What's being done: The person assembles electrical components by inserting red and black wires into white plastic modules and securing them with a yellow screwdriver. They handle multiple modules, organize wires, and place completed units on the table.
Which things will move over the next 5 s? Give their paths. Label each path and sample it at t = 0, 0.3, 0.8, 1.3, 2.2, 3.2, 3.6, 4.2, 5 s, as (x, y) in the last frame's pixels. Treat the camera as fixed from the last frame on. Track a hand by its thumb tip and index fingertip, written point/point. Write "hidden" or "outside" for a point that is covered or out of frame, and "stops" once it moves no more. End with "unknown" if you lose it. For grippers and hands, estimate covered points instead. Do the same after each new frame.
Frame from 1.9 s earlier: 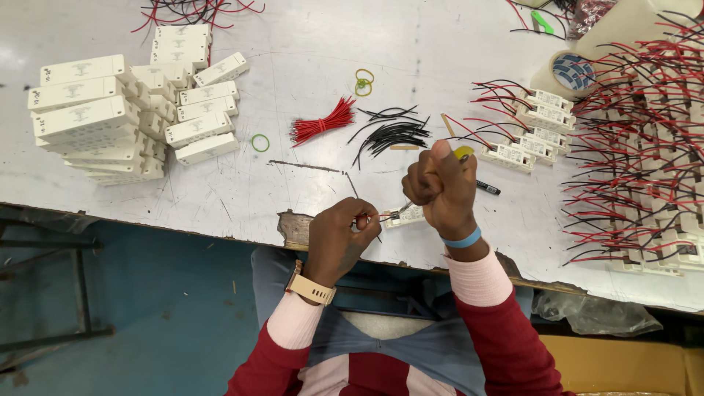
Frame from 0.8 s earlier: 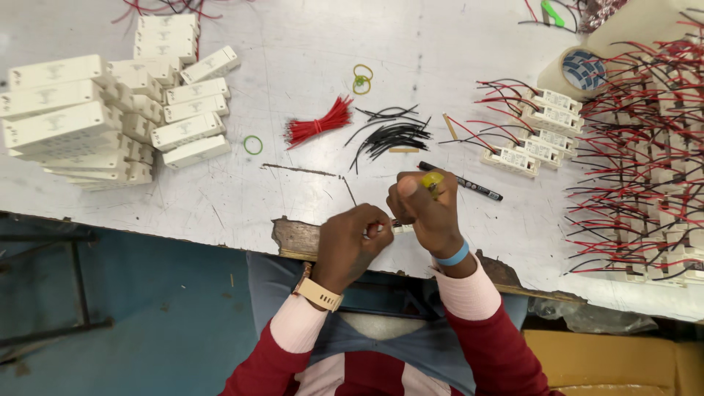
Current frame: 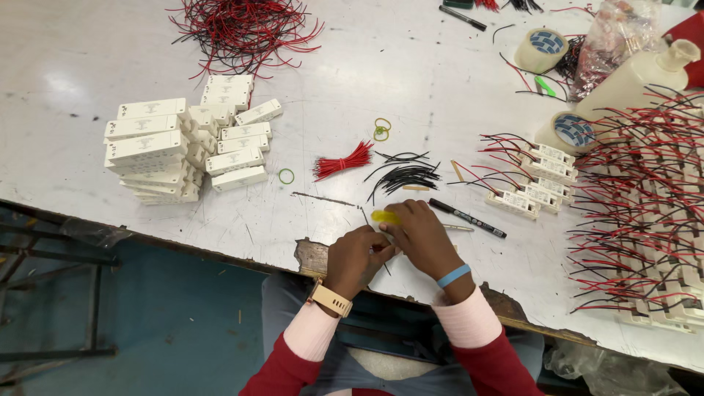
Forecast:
white module with red and black wires: (417, 251) (417, 253) (553, 182) (555, 186) (554, 182) (540, 170) (543, 166) (543, 166) (532, 166)
left hand: (397, 249)/(386, 250) (394, 253)/(386, 248) (350, 236)/(360, 221) (358, 238)/(367, 231) (360, 237)/(369, 230) stops
right hand: (385, 225)/(387, 208) (423, 271)/(420, 247) (560, 199)/(562, 177) (541, 194)/(565, 183) (529, 189)/(559, 176) (523, 181)/(547, 172) (516, 186)/(532, 180) (495, 195)/(535, 171) (529, 175)/(541, 165)

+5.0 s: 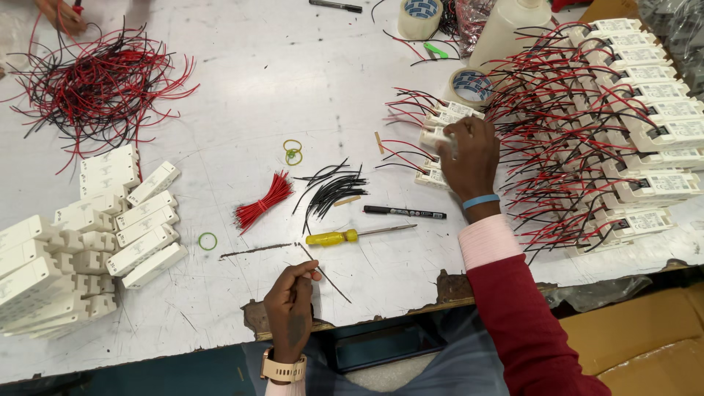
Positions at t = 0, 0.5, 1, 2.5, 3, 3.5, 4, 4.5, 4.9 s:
white plastic module: (153, 265) (153, 265) (153, 265) (153, 265) (149, 260) (247, 306) (326, 273) (325, 274) (345, 276)
white plastic module: hidden hidden hidden hidden (160, 278) (257, 307) (332, 292) (333, 290) (354, 291)
left hand: (306, 277)/(314, 265) (305, 277)/(312, 264) (304, 280)/(313, 268) (266, 258)/(263, 244) (151, 290)/(130, 263) (246, 311)/(227, 274) (342, 307)/(319, 265) (337, 316)/(313, 269) (353, 305)/(334, 265)
right hand: (440, 148)/(447, 136) (442, 142)/(445, 133) (434, 183)/(433, 174) (358, 268)/(360, 252) (353, 270)/(358, 253) (351, 272)/(353, 254) (346, 312)/(344, 283) (371, 288)/(357, 284) (376, 291)/(360, 283)

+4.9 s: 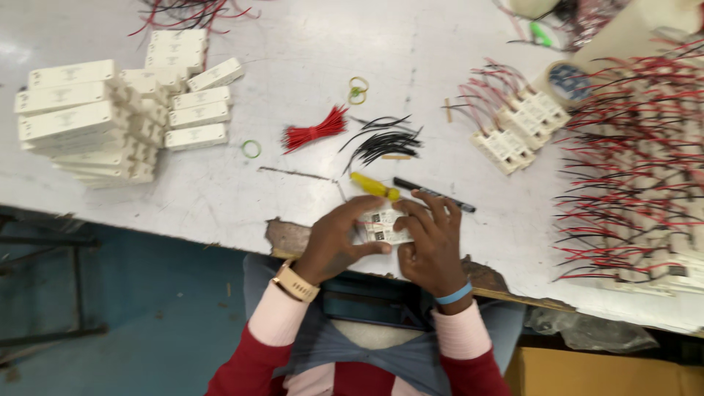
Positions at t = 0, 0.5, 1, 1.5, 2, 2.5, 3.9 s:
yellow screwdriver: (389, 194) (399, 187) (490, 149) (446, 173) (457, 168) (454, 172) (475, 213)
white plastic module: (385, 218) (400, 210) stops
white plastic module: (387, 234) (405, 230) stops
short red wire: hidden (371, 204) (374, 215) (377, 219) (380, 217) (381, 217) (351, 210)
left hand: (384, 246)/(380, 201) (367, 210)/(369, 199) (374, 217)/(372, 213) (379, 216)/(375, 211) (378, 217)/(376, 210) (379, 216)/(377, 211) (166, 78)/(178, 49)
right hand: (411, 242)/(399, 228) (387, 195)/(385, 176) (485, 140)/(478, 138) (439, 124)/(437, 165) (433, 129)/(433, 170) (424, 138)/(429, 178) (448, 208)/(465, 203)

